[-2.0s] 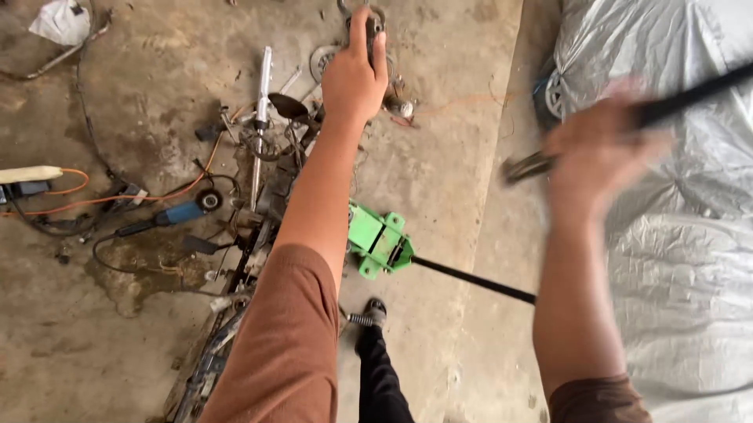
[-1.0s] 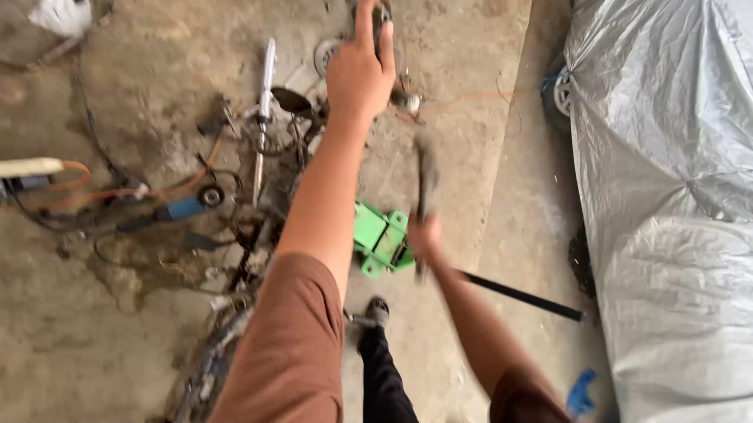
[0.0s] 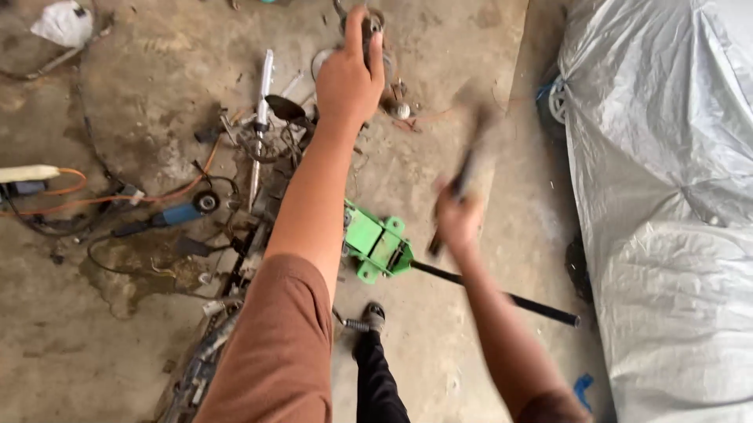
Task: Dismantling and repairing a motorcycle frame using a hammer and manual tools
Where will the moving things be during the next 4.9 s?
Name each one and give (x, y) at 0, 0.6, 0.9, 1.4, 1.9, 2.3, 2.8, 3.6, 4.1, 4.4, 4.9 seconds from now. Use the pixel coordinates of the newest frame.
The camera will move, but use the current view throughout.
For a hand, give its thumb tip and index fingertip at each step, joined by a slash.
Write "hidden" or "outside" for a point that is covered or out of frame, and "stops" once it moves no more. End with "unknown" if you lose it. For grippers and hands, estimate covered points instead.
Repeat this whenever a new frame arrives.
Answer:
claw hammer with black handle: (465, 170) (402, 235) (668, 139) (517, 130) (402, 234) (652, 143) (432, 192) (455, 170) (424, 206) (448, 209) (430, 178)
left hand: (380, 43)/(368, 13) (378, 45)/(363, 23) (379, 45)/(368, 16) (378, 46)/(365, 18) (378, 47)/(364, 19) (376, 42)/(364, 16) (377, 41)/(367, 16) (378, 45)/(366, 18) (370, 43)/(357, 16) (373, 39)/(363, 11) (372, 44)/(353, 9)
right hand: (445, 188)/(453, 209) (396, 242)/(404, 261) (603, 99)/(575, 119) (480, 171)/(478, 181) (390, 247)/(394, 256) (591, 100)/(554, 122) (410, 221)/(428, 236) (436, 198)/(450, 207) (407, 229)/(409, 227) (433, 238)/(429, 239) (423, 198)/(459, 187)

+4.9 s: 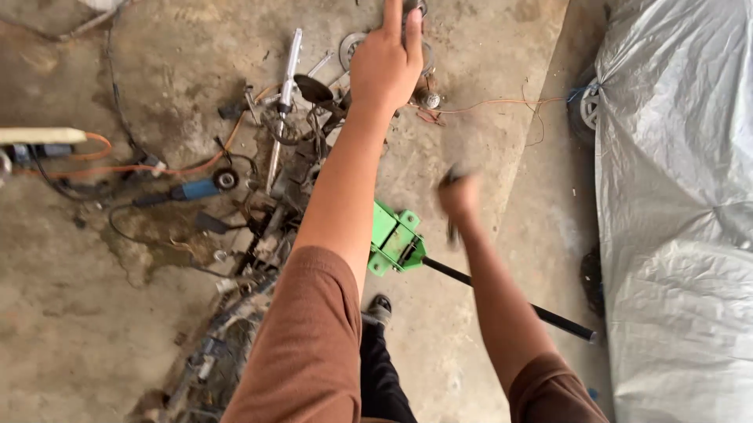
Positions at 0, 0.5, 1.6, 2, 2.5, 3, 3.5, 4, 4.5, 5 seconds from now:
claw hammer with black handle: (455, 174) (595, 113) (433, 311) (410, 340) (478, 209) (440, 200) outside (398, 313) (508, 174) (462, 139)
left hand: (416, 27)/outside (412, 27)/outside (417, 16)/outside (418, 22)/outside (403, 16)/outside (403, 20)/outside (401, 15)/outside (414, 15)/outside (403, 18)/outside (403, 18)/outside
right hand: (446, 194)/(484, 186) (554, 144)/(561, 156) (697, 175)/(695, 177) (427, 277)/(425, 281) (459, 215)/(463, 236) (417, 208)/(432, 221) outside (403, 244)/(405, 260) (469, 182)/(468, 210) (442, 168)/(446, 178)

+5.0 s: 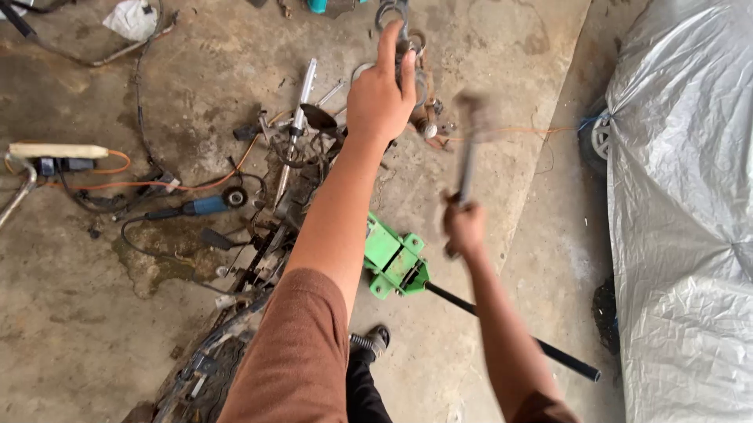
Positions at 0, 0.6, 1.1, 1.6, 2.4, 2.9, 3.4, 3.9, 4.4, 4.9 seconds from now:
claw hammer with black handle: (466, 170) (402, 240) (428, 192) (692, 159) (484, 185) (459, 176) (438, 209) (492, 179) (436, 177) (427, 209)
left hand: (408, 59)/(398, 26) (412, 63)/(403, 39) (408, 60)/(391, 25) (409, 59)/(394, 23) (409, 59)/(393, 26) (408, 60)/(393, 34) (411, 63)/(400, 53) (409, 62)/(395, 34) (405, 61)/(387, 27) (406, 63)/(398, 43)
right hand: (446, 198)/(450, 208) (398, 253)/(408, 267) (414, 214)/(423, 232) (625, 143)/(623, 169) (448, 190)/(446, 214) (447, 204)/(446, 216) (417, 223)/(423, 237) (453, 191)/(457, 215) (423, 198)/(428, 220) (421, 232)/(423, 238)

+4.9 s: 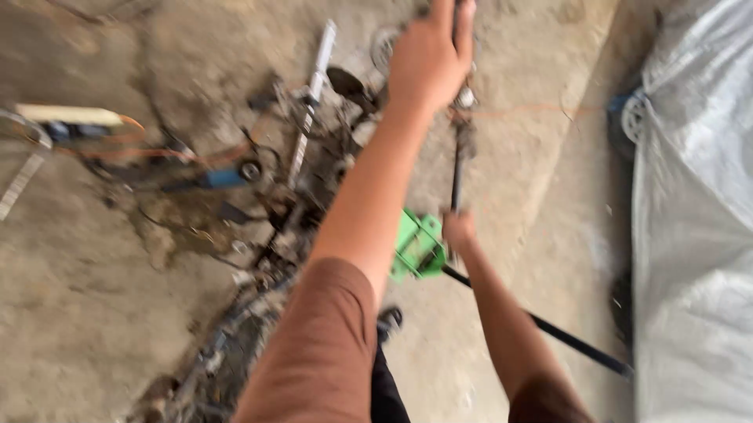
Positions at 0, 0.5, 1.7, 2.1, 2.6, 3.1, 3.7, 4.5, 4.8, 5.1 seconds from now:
claw hammer with black handle: (456, 182) (529, 141) (463, 193) (455, 157) (712, 135) (448, 204) (471, 158) (434, 234) (461, 332) (509, 319)
short metal rod tool: (458, 16) (452, 9) (453, 24) (447, 10) (446, 13) (450, 21) (448, 12) (440, 20) (447, 21) (357, 143)
left hand: (465, 7)/outside (465, 12)/outside (462, 9)/outside (458, 13)/outside (459, 12)/outside (460, 10)/outside (456, 13)/outside (454, 11)/outside (463, 9)/outside (384, 124)/(351, 128)
right hand: (448, 206)/(451, 212) (482, 162)/(483, 191) (442, 204)/(448, 223) (443, 183)/(452, 204) (606, 115)/(603, 148) (433, 216)/(436, 230) (446, 183)/(451, 201) (427, 250)/(429, 261) (447, 344)/(459, 366) (504, 345)/(516, 363)

